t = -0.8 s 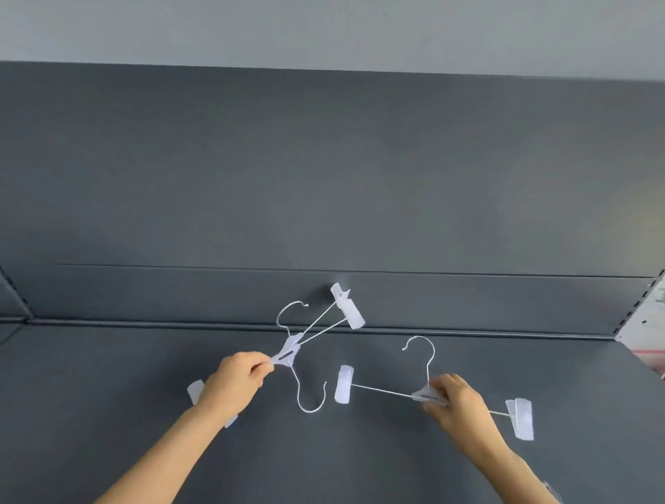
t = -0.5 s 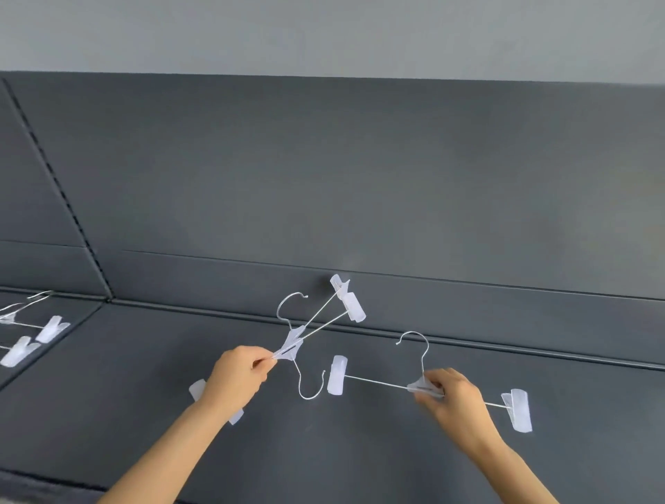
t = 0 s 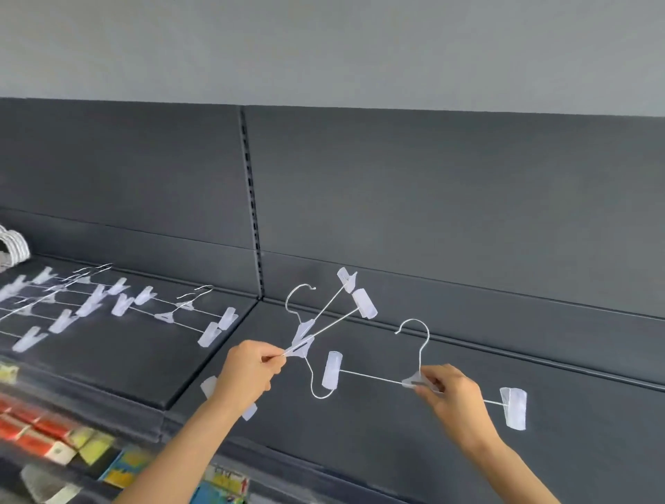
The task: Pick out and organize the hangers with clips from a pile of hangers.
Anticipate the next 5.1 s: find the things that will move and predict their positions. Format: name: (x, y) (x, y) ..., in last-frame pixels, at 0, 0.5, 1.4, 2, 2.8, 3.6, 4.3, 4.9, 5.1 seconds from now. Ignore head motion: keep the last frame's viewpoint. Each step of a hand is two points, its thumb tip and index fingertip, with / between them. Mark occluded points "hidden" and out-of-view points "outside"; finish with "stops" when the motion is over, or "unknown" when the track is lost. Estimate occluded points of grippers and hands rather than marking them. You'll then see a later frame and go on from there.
white clip hanger with metal hook: (419, 382) (269, 350) (147, 322) (131, 325) stops
white clip hanger with metal hook: (301, 348) (163, 335) (71, 271) (74, 266) (104, 290) (115, 306) (115, 288) (121, 296) (130, 301)
white clip hanger with metal hook: (302, 329) (172, 316) (80, 260) (91, 257) (128, 284) (134, 304) (122, 301) (129, 302) (134, 307)
left hand: (276, 360)/(284, 369) (142, 347)/(145, 357) (55, 280)/(59, 286) (75, 276)/(63, 280) (106, 292)/(102, 299) (113, 299)/(100, 308) (119, 289)/(98, 295) (138, 282)/(137, 276) (144, 279)/(148, 280)
right hand: (417, 384)/(417, 388) (272, 358)/(262, 367) (156, 326)/(144, 332) (146, 307)/(156, 301) (150, 298)/(151, 291) (147, 319)/(149, 324) (132, 304)/(142, 288) (144, 291)/(133, 298) (153, 296)/(137, 301)

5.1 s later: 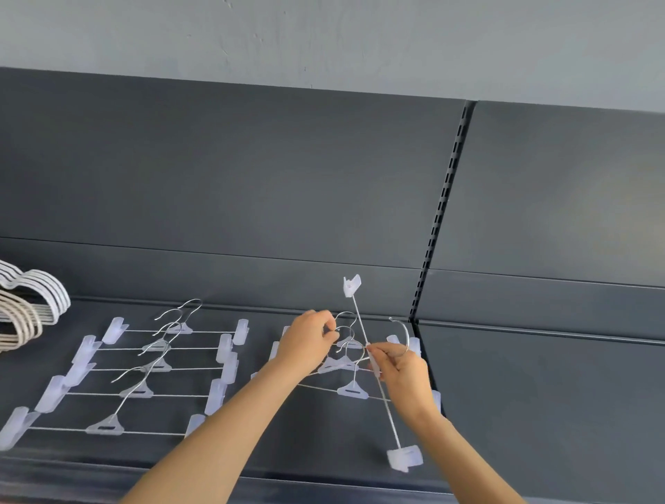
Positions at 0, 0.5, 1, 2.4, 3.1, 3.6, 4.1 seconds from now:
white clip hanger with metal hook: (376, 364) (413, 366) (377, 408) (346, 424) stops
white clip hanger with metal hook: (332, 364) (336, 361) (265, 323) (372, 345) (357, 426) (359, 432) (357, 439)
left hand: (333, 325)/(333, 326) (328, 356)/(322, 363) (256, 332)/(259, 325) (349, 349)/(353, 342) (310, 410)/(315, 413) (294, 413)/(304, 409) (289, 421)/(296, 415)
right hand: (375, 349)/(362, 360) (409, 364)/(409, 356) (373, 401)/(376, 387) (386, 335)/(375, 349) (373, 440)/(359, 424) (379, 458)/(354, 425) (373, 473)/(354, 443)

